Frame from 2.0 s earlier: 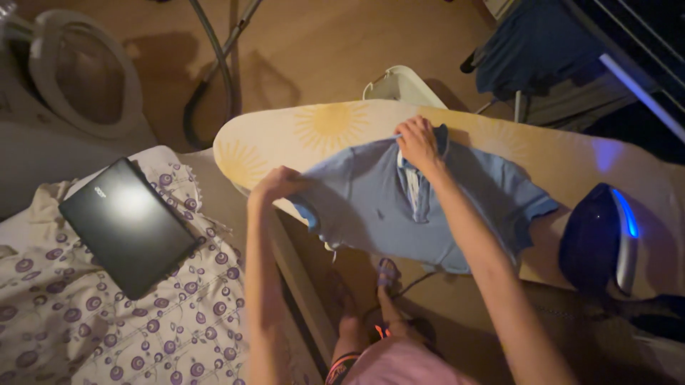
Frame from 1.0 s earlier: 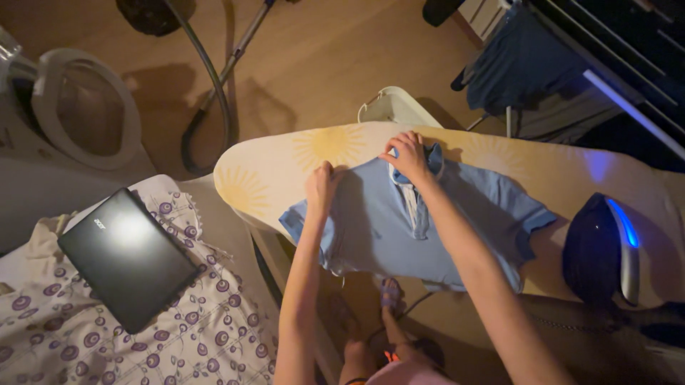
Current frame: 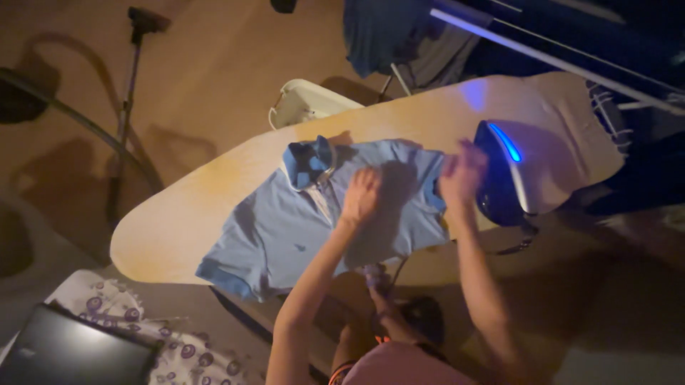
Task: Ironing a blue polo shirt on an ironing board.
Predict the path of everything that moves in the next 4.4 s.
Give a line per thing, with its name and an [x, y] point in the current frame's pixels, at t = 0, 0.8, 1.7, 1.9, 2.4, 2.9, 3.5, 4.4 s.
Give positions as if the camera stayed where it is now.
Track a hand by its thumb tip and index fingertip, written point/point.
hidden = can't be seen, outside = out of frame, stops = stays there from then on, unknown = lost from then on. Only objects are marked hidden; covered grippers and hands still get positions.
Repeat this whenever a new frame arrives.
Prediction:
dark blue steam iron with blue light: [503, 174] [503, 174] [493, 174] [493, 179] [448, 237] [418, 212] [400, 225] [376, 192]
left hand: [372, 186]/[373, 169] [399, 165]/[405, 136] [407, 166]/[402, 136] [390, 161]/[390, 133] [346, 227]/[348, 207] [285, 283]/[279, 282] [256, 298]/[255, 294] [319, 142]/[311, 143]
right hand: [449, 158]/[456, 144] [404, 179]/[412, 159] [485, 161]/[513, 154] [490, 161]/[505, 162] [445, 223]/[460, 213] [409, 195]/[423, 192] [383, 206]/[404, 220] [364, 166]/[377, 187]

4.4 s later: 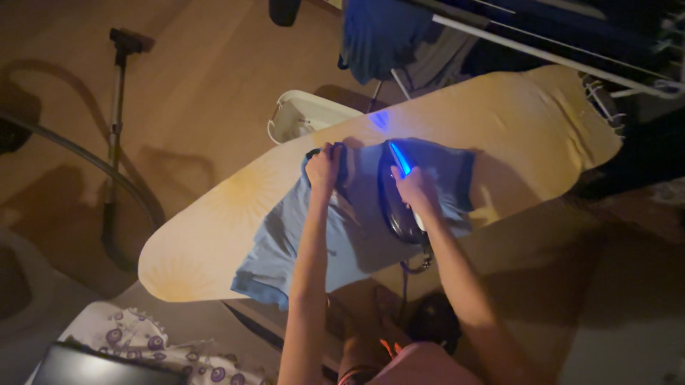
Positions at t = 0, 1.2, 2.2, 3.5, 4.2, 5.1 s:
dark blue steam iron with blue light: [402, 192] [382, 188] [391, 201] [416, 216] [403, 187] [362, 266]
left hand: [339, 148]/[329, 149] [339, 153]/[335, 151] [336, 145]/[330, 148] [334, 146]/[328, 152] [333, 143]/[327, 149] [327, 183]/[324, 170]
right hand: [390, 168]/[403, 188] [367, 165]/[385, 178] [375, 194]/[395, 192] [404, 192]/[422, 206] [392, 160]/[406, 177] [351, 261]/[372, 255]

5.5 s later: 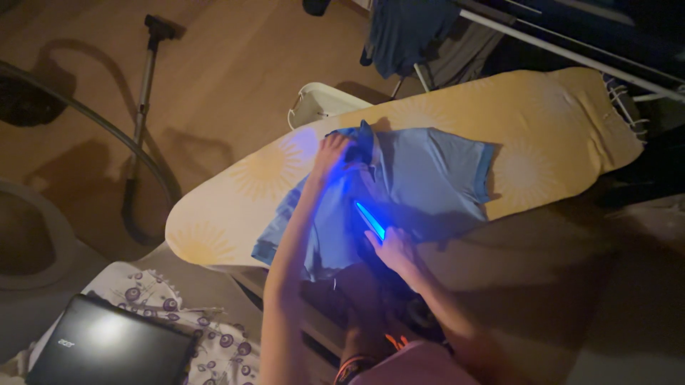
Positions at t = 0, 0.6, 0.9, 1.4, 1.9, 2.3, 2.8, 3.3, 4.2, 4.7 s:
light blue polo shirt: [377, 199] [382, 194] [378, 193] [379, 197] [385, 194] [390, 191] [385, 194] [381, 201] [384, 217] [385, 213]
dark blue steam iron with blue light: [381, 242] [362, 221] [362, 225] [363, 232] [362, 216] [371, 215] [354, 207] [347, 205] [341, 227] [368, 280]
left hand: [357, 164]/[354, 142] [298, 179]/[291, 184] [290, 181]/[287, 182] [292, 183]/[291, 183] [317, 169]/[307, 159] [340, 137]/[333, 133] [296, 190]/[291, 188] [287, 206]/[281, 208] [281, 212]/[279, 216] [283, 209]/[280, 210]
right hand: [367, 231]/[387, 235] [351, 196]/[365, 219] [353, 201]/[367, 225] [350, 209]/[372, 217] [349, 199]/[369, 209] [356, 193]/[376, 204] [338, 186]/[355, 177] [330, 180]/[349, 182] [317, 215]/[338, 209] [350, 270]/[372, 265]

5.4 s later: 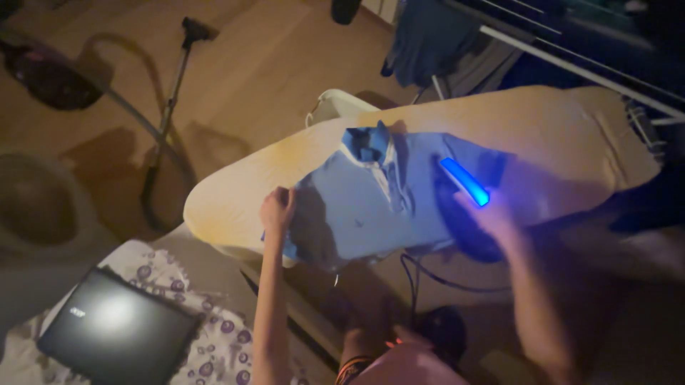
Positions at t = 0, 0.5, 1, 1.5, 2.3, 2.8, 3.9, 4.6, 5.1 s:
light blue polo shirt: [380, 203] [383, 208] [385, 218] [402, 233] [369, 192] [367, 191] [362, 198] [366, 192] [386, 183]
dark blue steam iron with blue light: [469, 212] [544, 170] [537, 160] stops
left hand: [295, 188]/[287, 195] [306, 209]/[283, 202] [299, 218]/[289, 212] [268, 270]/[260, 272] [305, 231]/[274, 237] [291, 243]/[284, 256] [459, 128]/[460, 111] [464, 131]/[473, 122] [443, 194]/[437, 177]
right hand: [456, 198]/[471, 198] [533, 154]/[555, 162] [447, 173]/[457, 158] [516, 168]/[520, 158] [463, 198]/[479, 193] [472, 219]/[476, 221] [463, 165]/[471, 161] [470, 161]/[473, 148] [503, 134]/[526, 117]

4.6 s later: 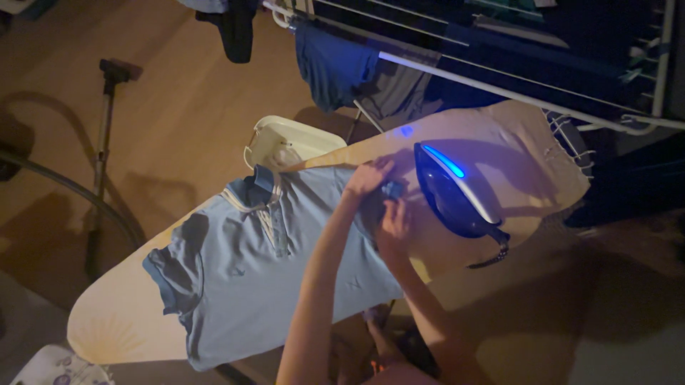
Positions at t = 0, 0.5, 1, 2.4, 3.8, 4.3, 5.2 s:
light blue polo shirt: [284, 262] [291, 263] [281, 273] [281, 265] [307, 255] [308, 256] [295, 263]
dark blue steam iron with blue light: [457, 191] [457, 191] [451, 208] [365, 277] [394, 201] [421, 207] [424, 222]
left hand: [383, 171]/[391, 160] [356, 263]/[348, 245] [310, 325]/[304, 308] [204, 373]/[192, 368] [319, 167]/[312, 164] [322, 168]/[311, 163] [361, 267]/[359, 254]
right hand: [386, 213]/[387, 199] [410, 186]/[429, 165] [440, 203]/[454, 199] [348, 282]/[366, 264] [377, 184]/[401, 182] [404, 185]/[425, 187] [408, 204]/[426, 202]

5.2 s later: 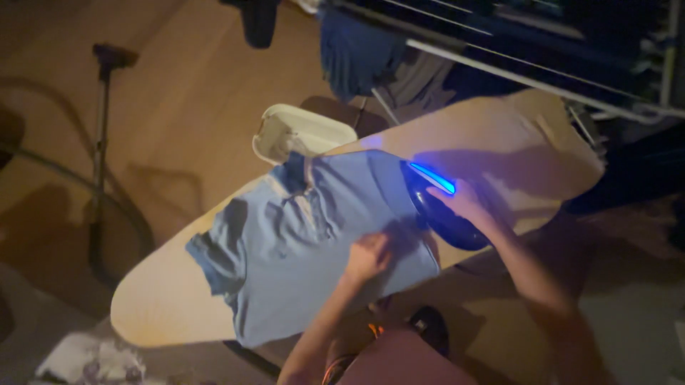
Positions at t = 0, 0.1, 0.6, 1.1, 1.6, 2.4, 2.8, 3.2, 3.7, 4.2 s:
light blue polo shirt: [321, 244] [321, 244] [308, 256] [323, 245] [317, 244] [314, 238] [297, 249] [309, 249] [313, 247] [311, 243]
dark blue steam iron with blue light: [445, 206] [448, 196] [452, 184] stops
left hand: [385, 248]/[384, 235] [363, 261]/[360, 249] [210, 307]/[186, 324] [233, 292]/[219, 292] [213, 261]/[217, 259] [176, 258]/[165, 266] [150, 278]/[131, 286] [203, 286]/[183, 292] [187, 263]/[169, 275] [168, 255]/[154, 253]
right hand: [431, 189]/[446, 188] [430, 180]/[443, 185] [385, 180]/[399, 167] [274, 294]/[282, 287] [206, 313]/[212, 283] [215, 209]/[212, 200] [210, 246]/[208, 238] [220, 309]/[210, 296] [226, 306]/[210, 303] [237, 309]/[232, 306]

